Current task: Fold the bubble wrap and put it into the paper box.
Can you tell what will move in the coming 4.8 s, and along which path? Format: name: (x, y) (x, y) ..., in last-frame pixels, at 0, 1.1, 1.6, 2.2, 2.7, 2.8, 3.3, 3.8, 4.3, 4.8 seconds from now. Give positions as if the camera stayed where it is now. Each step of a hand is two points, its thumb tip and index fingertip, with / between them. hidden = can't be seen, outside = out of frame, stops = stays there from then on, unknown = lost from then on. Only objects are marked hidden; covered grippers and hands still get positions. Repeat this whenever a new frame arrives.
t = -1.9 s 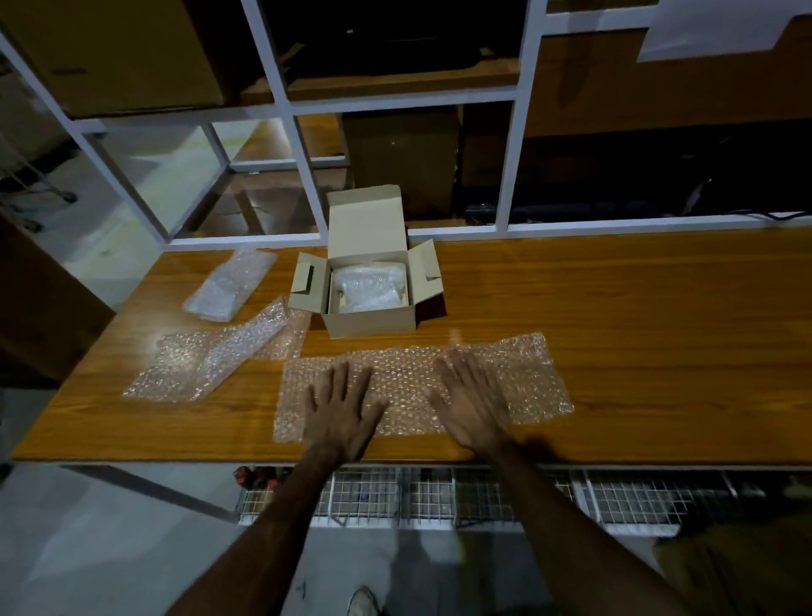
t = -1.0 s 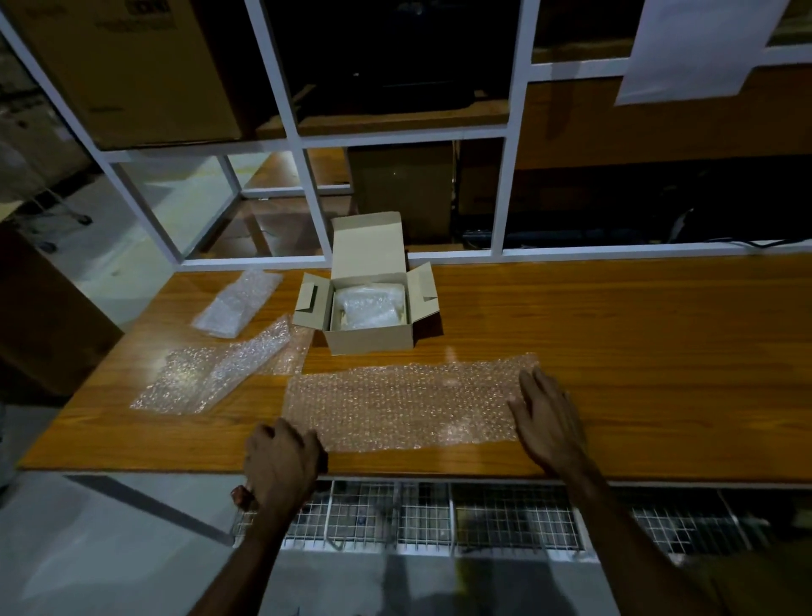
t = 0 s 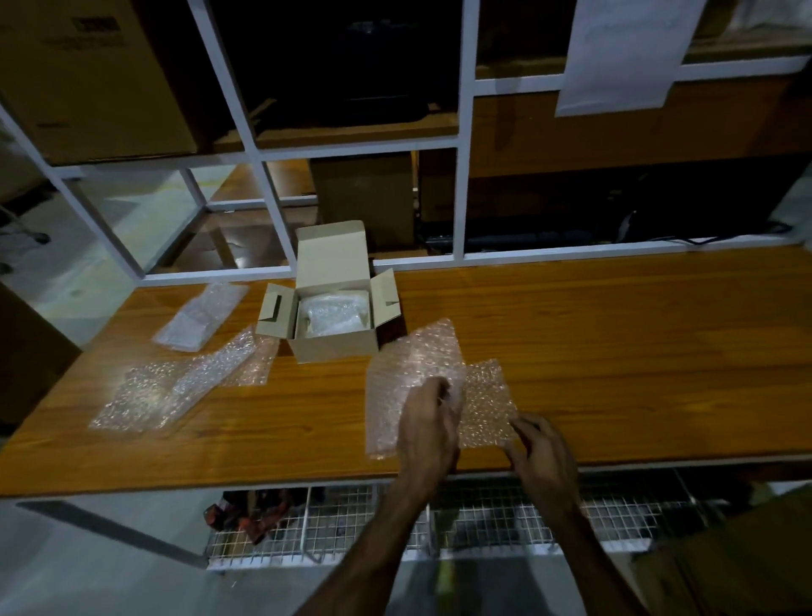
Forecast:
clear bubble wrap sheet: (419, 378) (437, 396) (442, 406) (455, 408) (474, 391) (476, 392) (465, 383) (467, 409) (474, 413) (441, 387)
left hand: (447, 400)/(450, 391) (431, 420)/(414, 387) (399, 425)/(379, 425) (411, 403)/(405, 403) (522, 424)/(513, 425) (516, 431)/(522, 433) (478, 428)/(469, 388) (478, 429)/(442, 390) (449, 417)/(446, 413) (411, 379)/(380, 347)
right hand: (502, 442)/(510, 425) (445, 403)/(449, 374) (506, 396)/(508, 379) (502, 432)/(506, 425) (518, 443)/(508, 429) (522, 438)/(511, 428) (478, 413)/(465, 384) (489, 391)/(488, 365) (482, 417)/(494, 354) (468, 371)/(487, 349)

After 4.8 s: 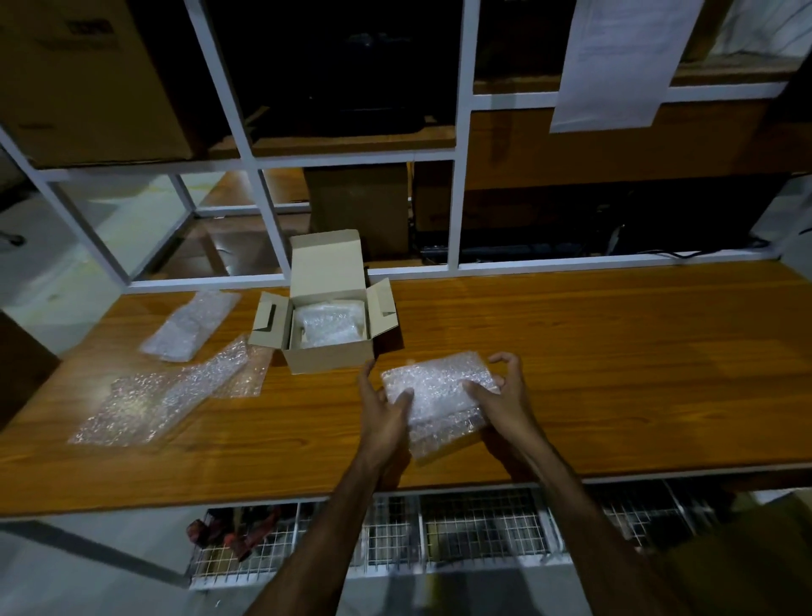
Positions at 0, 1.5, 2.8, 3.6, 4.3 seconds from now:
clear bubble wrap sheet: (439, 399) (321, 343) (303, 318) (297, 321) (299, 328)
left hand: (409, 392)/(377, 358) (291, 347)/(290, 338) (320, 335)/(308, 347) (314, 337)/(307, 337) (335, 328)/(318, 349)
right hand: (467, 383)/(485, 361) (348, 332)/(349, 326) (307, 298)/(297, 301) (309, 319)/(291, 314) (303, 319)/(301, 316)

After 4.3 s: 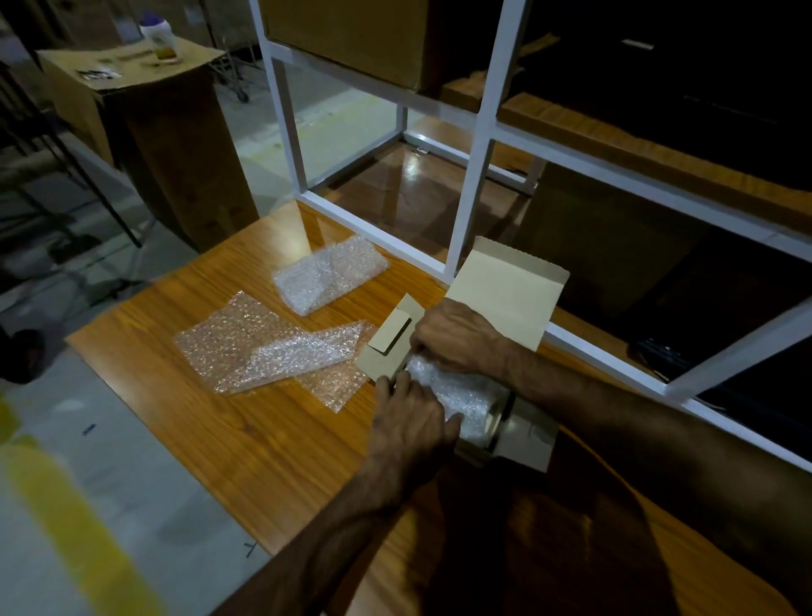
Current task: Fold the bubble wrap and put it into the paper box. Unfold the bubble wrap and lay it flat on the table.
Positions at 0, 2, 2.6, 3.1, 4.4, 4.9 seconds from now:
clear bubble wrap sheet: (275, 353) (275, 353) (275, 353) (275, 353) (306, 346) (272, 365)
left hand: (460, 410)/(424, 414) (454, 423)/(410, 419) (466, 423)/(409, 435) (426, 428)/(420, 420) (219, 364)/(214, 373) (183, 373)/(170, 355)
right hand: (431, 358)/(431, 352) (436, 395)/(425, 375) (447, 365)/(435, 352) (462, 372)/(442, 346) (316, 427)/(314, 400) (247, 419)/(295, 373)

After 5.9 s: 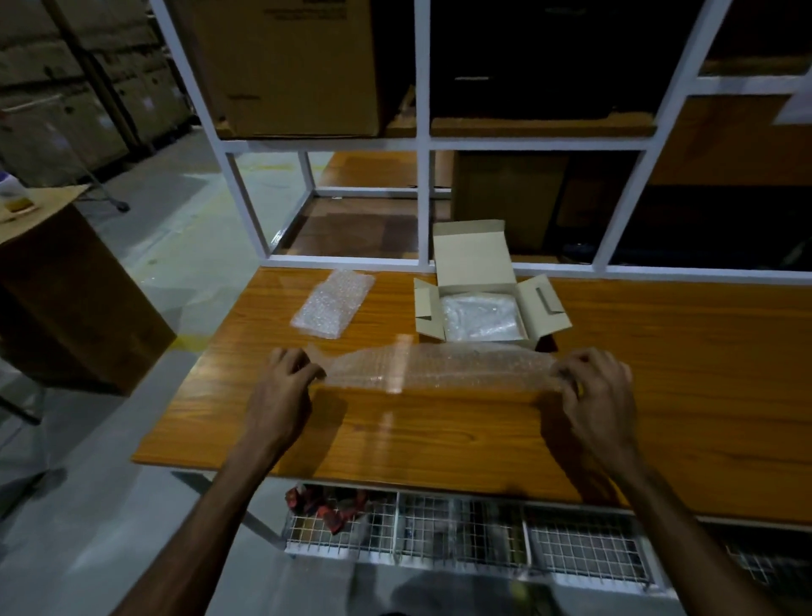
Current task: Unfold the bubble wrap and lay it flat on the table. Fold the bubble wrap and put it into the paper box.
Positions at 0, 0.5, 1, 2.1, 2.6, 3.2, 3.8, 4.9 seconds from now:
clear bubble wrap sheet: (438, 368) (453, 428) (449, 426) (453, 429) (492, 426) (507, 415) (518, 415) (514, 427)
left hand: (291, 392)/(312, 378) (325, 487)/(328, 454) (440, 424)/(429, 396) (345, 446)/(332, 454) (429, 394)/(434, 378) (581, 459)/(571, 426) (519, 443)/(479, 393) (463, 429)/(452, 436)
right hand: (565, 386)/(558, 373) (582, 484)/(563, 466) (450, 420)/(458, 388) (567, 477)/(565, 449) (575, 474)/(566, 454) (580, 458)/(575, 452) (497, 433)/(496, 399) (577, 446)/(594, 428)

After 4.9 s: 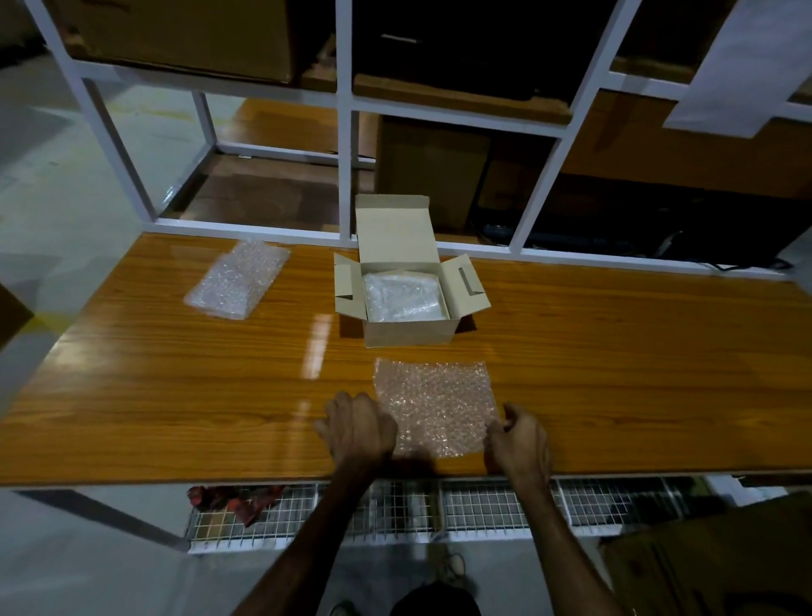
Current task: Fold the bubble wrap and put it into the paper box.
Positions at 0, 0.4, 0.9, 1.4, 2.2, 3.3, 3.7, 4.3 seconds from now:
clear bubble wrap sheet: (435, 406) (449, 404) (456, 388) (446, 405) (450, 408) (423, 362) (420, 361) (429, 341)
left hand: (385, 412)/(374, 420) (420, 378)/(421, 369) (471, 416)/(478, 402) (456, 430)/(433, 388) (431, 408)/(425, 402) (408, 380)/(408, 340) (398, 362)/(389, 351) (389, 340)/(387, 334)
right hand: (492, 421)/(507, 402) (467, 425)/(498, 406) (498, 426)/(493, 416) (455, 398)/(451, 371) (469, 402)/(467, 343) (442, 375)/(443, 339) (445, 362)/(451, 350) (459, 347)/(460, 337)

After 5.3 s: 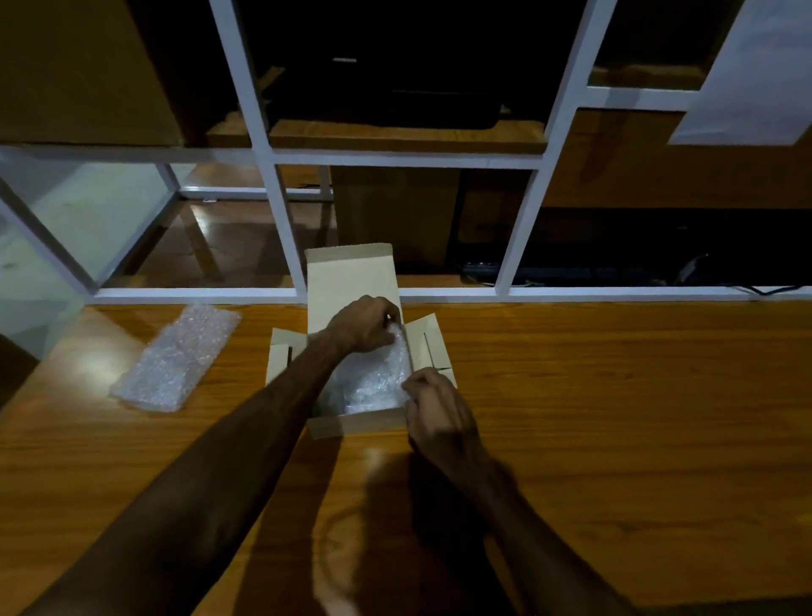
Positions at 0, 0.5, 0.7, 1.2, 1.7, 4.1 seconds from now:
clear bubble wrap sheet: (397, 353) (398, 363) (397, 368) (397, 380) (395, 378) (386, 387)
left hand: (395, 336)/(395, 323) (397, 339)/(401, 333) (386, 355)/(398, 347) (375, 376)/(395, 358) (377, 375)/(401, 355) (393, 398)/(392, 376)
right hand: (412, 394)/(407, 387) (394, 398)/(397, 369) (390, 413)/(395, 382) (393, 419)/(402, 374) (396, 417)/(400, 383) unknown

